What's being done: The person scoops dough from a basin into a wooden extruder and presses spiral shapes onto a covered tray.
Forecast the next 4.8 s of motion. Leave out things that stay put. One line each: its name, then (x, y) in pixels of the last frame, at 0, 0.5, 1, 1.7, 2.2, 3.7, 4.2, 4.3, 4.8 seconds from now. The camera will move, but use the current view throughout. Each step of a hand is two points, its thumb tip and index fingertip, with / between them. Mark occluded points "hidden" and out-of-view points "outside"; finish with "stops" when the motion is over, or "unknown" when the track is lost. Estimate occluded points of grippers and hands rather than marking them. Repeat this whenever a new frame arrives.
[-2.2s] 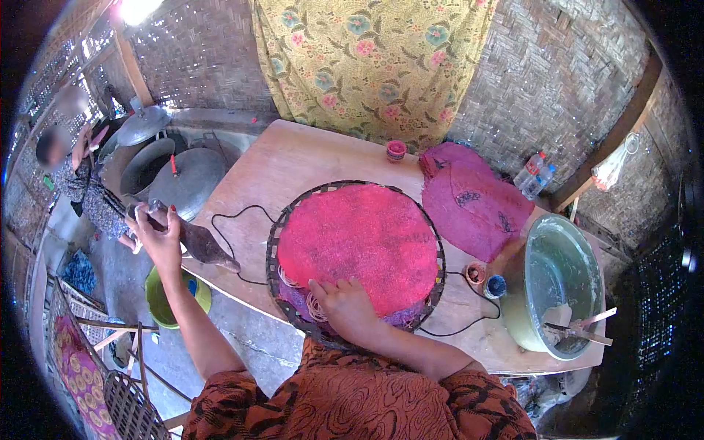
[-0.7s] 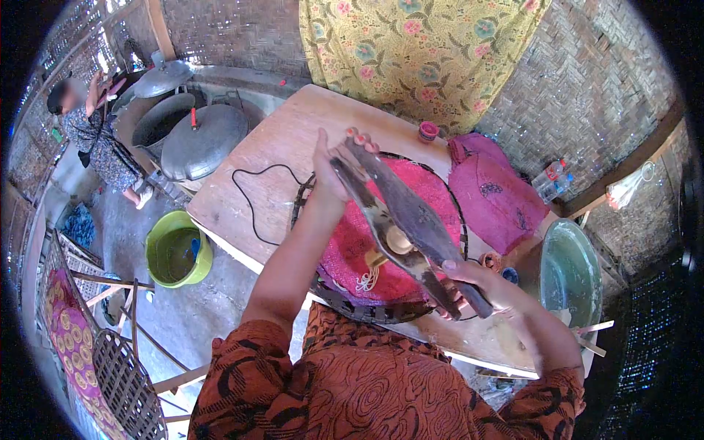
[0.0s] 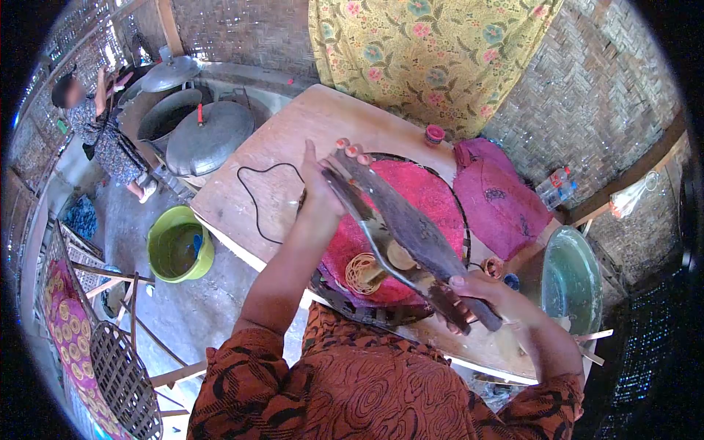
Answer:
wooden extruder barrel with brass nozzle: (387, 253) (398, 233) (427, 249) (437, 256) (451, 240) (470, 218) (474, 203) (472, 201) (465, 204)
wooden extruder plunger with handles: (416, 233) (424, 212) (448, 228) (454, 239) (468, 223) (483, 208) (487, 192) (485, 188) (475, 191)
left hand: (309, 139)/(339, 147) (338, 111)/(362, 128) (368, 132)/(388, 144) (375, 147)/(393, 162) (396, 131)/(414, 148) (420, 119)/(434, 137) (415, 113)/(431, 127) (415, 108)/(431, 122) (415, 120)/(425, 133)
right hand: (454, 278)/(446, 308) (460, 255)/(438, 285) (480, 264)/(467, 295) (483, 269)/(479, 300) (499, 248)/(484, 277) (510, 228)/(499, 261) (516, 208)/(510, 245) (514, 202)/(509, 239) (504, 209)/(502, 244)

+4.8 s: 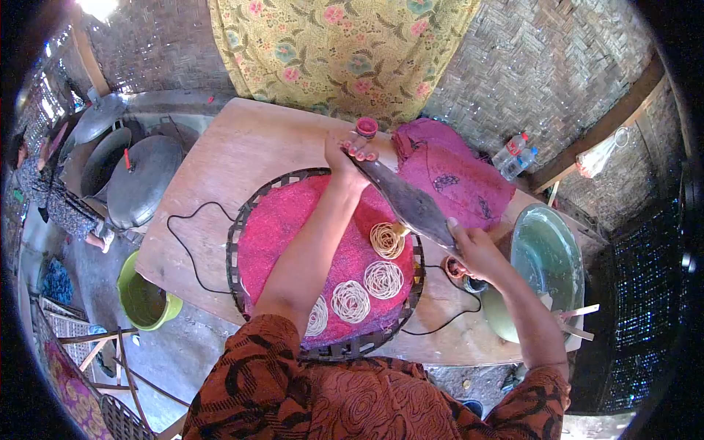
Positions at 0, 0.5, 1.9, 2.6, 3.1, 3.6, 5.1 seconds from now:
wooden extruder barrel with brass nozzle: (403, 223) (380, 222) (168, 397) outside outside outside (637, 251)
wooden extruder plunger with handles: (414, 205) (396, 198) (155, 383) outside outside outside (625, 278)
left hand: (330, 129)/(343, 145) (273, 105)/(315, 118) (179, 387)/(170, 379) outside/(198, 435) outside outside (638, 260)/(637, 245)
right hand: (451, 222)/(455, 259) (453, 215)/(446, 260) (469, 349)/(476, 339) unknown

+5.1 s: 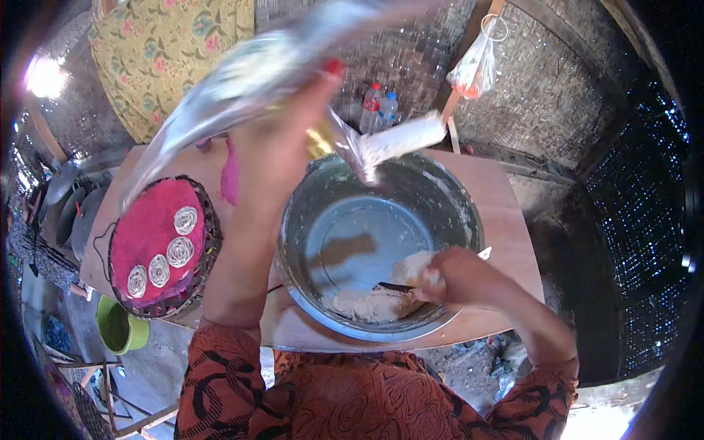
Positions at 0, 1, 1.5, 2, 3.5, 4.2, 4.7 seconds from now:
wooden extruder barrel with brass nozzle: (259, 75) (350, 138) (380, 113) (440, 184) hidden (253, 383) (238, 387)
wooden extruder plunger with handles: (368, 148) (358, 184) (388, 173) (268, 150) (145, 265) (342, 324) (186, 401)
narrow dough spatula: (405, 288) (369, 289) (482, 286) (535, 196) (421, 291) (460, 291) (460, 291)
left hand: (328, 84)/(329, 66) (377, 152)/(372, 129) (415, 136)/(422, 110) (469, 170)/(469, 130) unknown
right hand: (429, 284)/(431, 277) (381, 290)/(365, 282) (539, 301)/(520, 283) (588, 242)/(591, 205) (430, 289)/(435, 261) (351, 377)/(339, 306) outside/(211, 378)

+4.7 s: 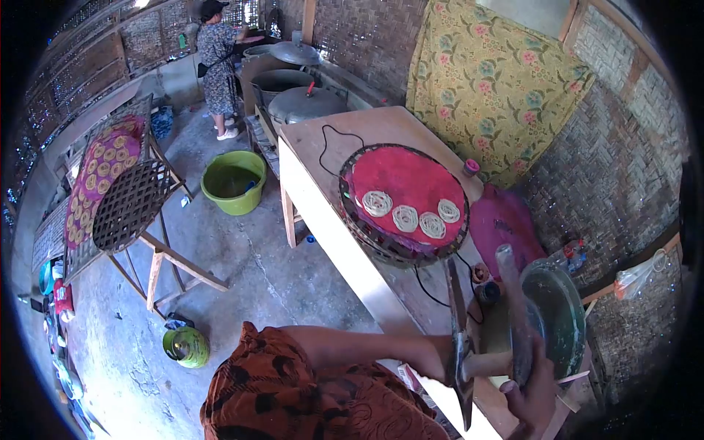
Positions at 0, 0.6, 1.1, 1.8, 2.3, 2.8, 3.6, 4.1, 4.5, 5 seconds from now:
wooden extruder barrel with brass nozzle: (461, 352) (340, 319) (349, 225) (382, 131) (379, 122) (378, 138) (391, 121) (392, 125) (389, 117) (412, 124)
wooden extruder plunger with handles: (517, 335) (386, 331) (384, 212) (398, 120) (394, 114) (390, 131) (404, 112) (407, 117) (402, 112) (423, 117)
left hand: (453, 390)/(458, 377) (328, 350)/(343, 342) (361, 123)/(391, 139) (354, 83)/(366, 85) (349, 74)/(362, 77) (353, 89)/(363, 94) (362, 81)/(372, 83) (366, 85)/(374, 89) (370, 71)/(378, 78) (388, 84)/(396, 89)
right hand: (502, 385)/(532, 332) (401, 386)/(375, 372) (411, 270)/(345, 282) (421, 128)/(416, 159) (416, 121)/(408, 149) (411, 144)/(403, 167) (423, 111)/(419, 137) (425, 119)/(422, 144) (420, 119)/(406, 139) (441, 120)/(438, 145)

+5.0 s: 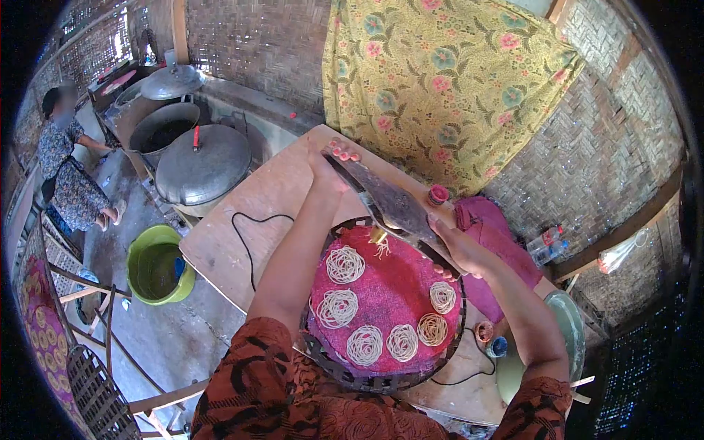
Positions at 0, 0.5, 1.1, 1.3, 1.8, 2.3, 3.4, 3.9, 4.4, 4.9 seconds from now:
wooden extruder barrel with brass nozzle: (383, 224) (386, 228) (376, 230) (387, 259) (261, 426) outside (265, 422) outside outside outside
wooden extruder plunger with handles: (398, 207) (402, 213) (396, 213) (416, 231) (279, 401) (260, 431) (279, 399) outside hidden outside
left hand: (313, 137)/(331, 148) (313, 141)/(331, 154) (278, 118)/(314, 127) (398, 295)/(384, 215) (300, 407)/(288, 388) (277, 434)/(270, 421) (300, 402)/(294, 392) outside outside outside
right hand: (435, 218)/(436, 258) (437, 226)/(441, 265) (441, 225)/(430, 264) (501, 269)/(471, 304) (406, 247)/(406, 244) (402, 236)/(403, 232) (392, 284)/(384, 277) (395, 438)/(381, 421) unknown

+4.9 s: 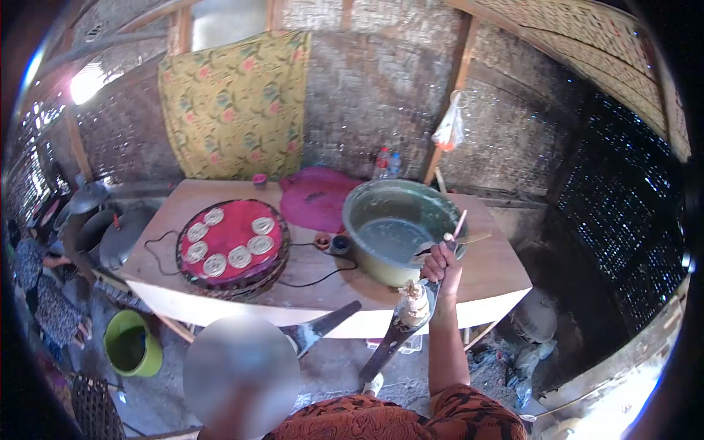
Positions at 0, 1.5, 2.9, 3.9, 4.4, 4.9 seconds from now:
wooden extruder barrel with brass nozzle: (313, 329) (364, 146) (395, 179) (445, 149) (421, 162) (409, 159)
wooden extruder plunger with handles: (409, 311) (386, 201) (396, 196) (397, 130) (368, 156) (355, 159)
narrow dough spatula: (468, 240) (422, 215) (405, 258) (504, 167) (463, 178) (471, 168)
left hand: (296, 368)/(295, 347) (366, 145)/(372, 154) (403, 183)/(399, 168) (455, 154)/(455, 138) (431, 155)/(432, 148) (411, 149)/(413, 140)
right hand: (445, 246)/(447, 240) (436, 220)/(429, 214) (419, 247)/(419, 250) (519, 159)/(520, 163) (493, 192)/(489, 176) (498, 180)/(492, 166)

